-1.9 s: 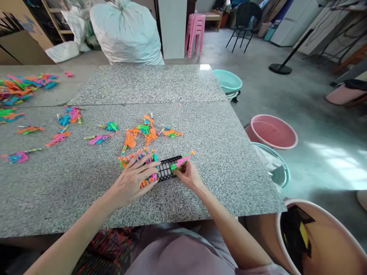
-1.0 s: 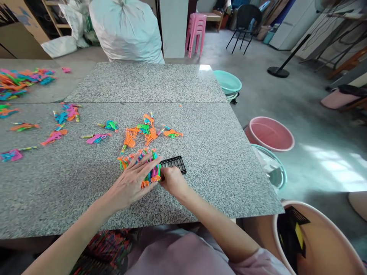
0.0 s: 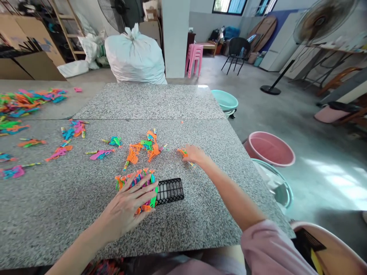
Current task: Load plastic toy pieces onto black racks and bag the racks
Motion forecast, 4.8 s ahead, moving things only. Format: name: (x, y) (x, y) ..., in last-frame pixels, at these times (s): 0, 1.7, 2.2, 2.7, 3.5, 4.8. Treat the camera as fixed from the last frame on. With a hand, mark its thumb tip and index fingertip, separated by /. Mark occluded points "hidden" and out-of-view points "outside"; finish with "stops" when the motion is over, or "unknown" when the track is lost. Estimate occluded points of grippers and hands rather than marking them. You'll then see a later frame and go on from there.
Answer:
black plastic rack: (159, 192) (150, 194) (154, 194) (154, 193) (158, 192) (157, 191)
orange and green toy gun: (183, 154) (167, 181) (156, 177) (160, 178) hidden hidden
orange toy gun: (154, 152) (154, 152) (154, 152) (154, 152) (154, 151) (158, 193)
right hand: (183, 158)/(185, 151) (163, 184)/(160, 178) (158, 181)/(154, 171) (159, 184)/(155, 179) (164, 152)/(161, 151) (162, 205)/(160, 199)

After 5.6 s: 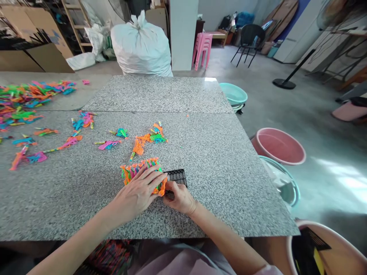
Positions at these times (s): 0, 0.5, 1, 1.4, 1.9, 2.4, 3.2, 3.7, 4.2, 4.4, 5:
green and blue toy gun: (158, 137) (158, 137) (175, 149) (186, 156) (194, 163) (174, 166) (168, 168) (163, 170) (164, 170) (164, 173) (159, 170)
left hand: (158, 189)/(170, 175) (164, 193)/(169, 182) (162, 192)/(168, 185) (160, 191)/(167, 182) (161, 192)/(167, 182) (160, 192)/(167, 183) (159, 191)/(166, 184) (160, 191)/(168, 186) (158, 191)/(166, 186) (159, 191)/(168, 184) (157, 189)/(164, 182)
right hand: (166, 196)/(162, 188) (171, 168)/(169, 167) unknown

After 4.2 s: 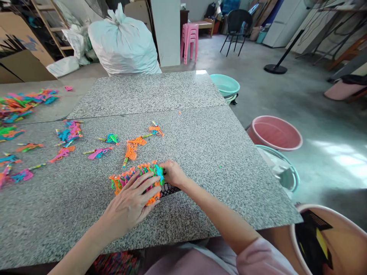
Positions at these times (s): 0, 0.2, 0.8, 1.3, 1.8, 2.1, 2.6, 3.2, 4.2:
black plastic rack: (154, 189) (154, 189) (154, 186) (155, 184) (147, 187) (145, 188) (145, 188) (140, 190) (140, 193)
orange and blue toy gun: (155, 130) (155, 130) (155, 130) (153, 129) (174, 145) (162, 178) (151, 191) hidden hidden
orange toy gun: (138, 142) (138, 142) (138, 142) (138, 142) (138, 142) (138, 142) (138, 142) (142, 141) (152, 177)
left hand: (154, 197)/(162, 190) (155, 197)/(164, 189) (153, 195)/(160, 187) (151, 197)/(164, 186) (153, 203)/(159, 185) (149, 199)/(156, 185) (156, 195)/(155, 186) (151, 203)/(151, 195) (146, 204)/(147, 200)
right hand: (161, 176)/(161, 178) (159, 176)/(157, 177) (156, 177)/(154, 178) (164, 138)/(155, 130) (173, 158)/(171, 156) (160, 193)/(159, 190) (156, 196)/(156, 195) (151, 142)/(149, 141) (150, 173)/(144, 173)

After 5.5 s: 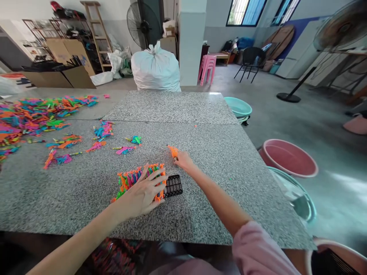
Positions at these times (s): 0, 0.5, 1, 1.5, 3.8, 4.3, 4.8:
orange toy gun: (174, 153) (187, 180) (167, 185) (165, 188) hidden hidden hidden
bunch of colorful toy guns: (103, 131) (103, 131) (103, 131) (103, 131) (150, 133) (167, 138) (167, 138)
blue and green toy gun: hidden hidden hidden hidden (82, 142) (90, 141) (153, 143)
left hand: (163, 198)/(166, 193) (163, 198)/(166, 192) (163, 195)/(171, 182) (166, 197)/(170, 191) (151, 133)/(150, 128) (104, 138)/(96, 133) (157, 143)/(157, 137)
right hand: (175, 164)/(176, 160) (178, 192)/(178, 193) (168, 191)/(167, 189) (172, 195)/(165, 193) unknown

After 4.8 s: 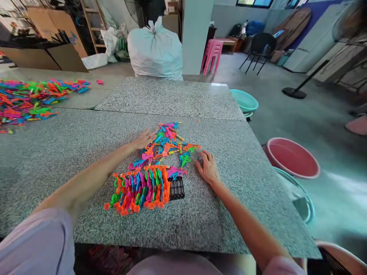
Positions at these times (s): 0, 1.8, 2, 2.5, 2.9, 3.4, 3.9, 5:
pink and blue toy gun: (175, 172) (212, 172) (193, 181) (171, 182) (167, 181) (162, 177) (166, 185) hidden
green and blue toy gun: (184, 158) (184, 158) (184, 158) (184, 158) (184, 158) (184, 158) (184, 158) (187, 188)
left hand: (156, 139)/(155, 132) (166, 206)/(171, 191) (167, 206)/(170, 193) (166, 206)/(170, 193) (167, 205)/(171, 193) (168, 203)/(175, 188) (168, 203)/(173, 192) (167, 203)/(173, 189)
right hand: (196, 162)/(198, 154) (199, 189)/(203, 192) (191, 193)/(193, 190) (168, 186)/(165, 185) (169, 184)/(167, 184) (165, 180)/(163, 179) (169, 180)/(167, 174) (177, 205)/(176, 202)

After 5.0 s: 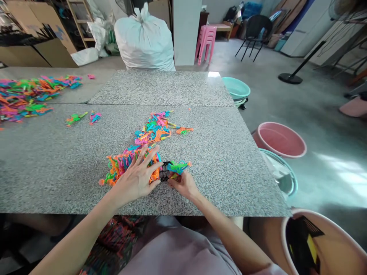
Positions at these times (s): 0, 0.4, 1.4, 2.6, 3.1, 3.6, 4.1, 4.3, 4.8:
green and blue toy gun: (178, 167) (178, 168) (159, 167) (161, 167) hidden hidden hidden hidden hidden
orange and green toy gun: (183, 131) (183, 131) (183, 131) (184, 162) (164, 163) (161, 165) hidden hidden hidden
pink and orange toy gun: hidden hidden hidden hidden hidden (162, 122) (168, 124) (170, 125) (169, 171)
right hand: (169, 181)/(168, 179) (169, 179)/(169, 178) (189, 138)/(184, 132) (177, 164)/(176, 161) (161, 160)/(159, 157) (160, 166)/(157, 162) unknown

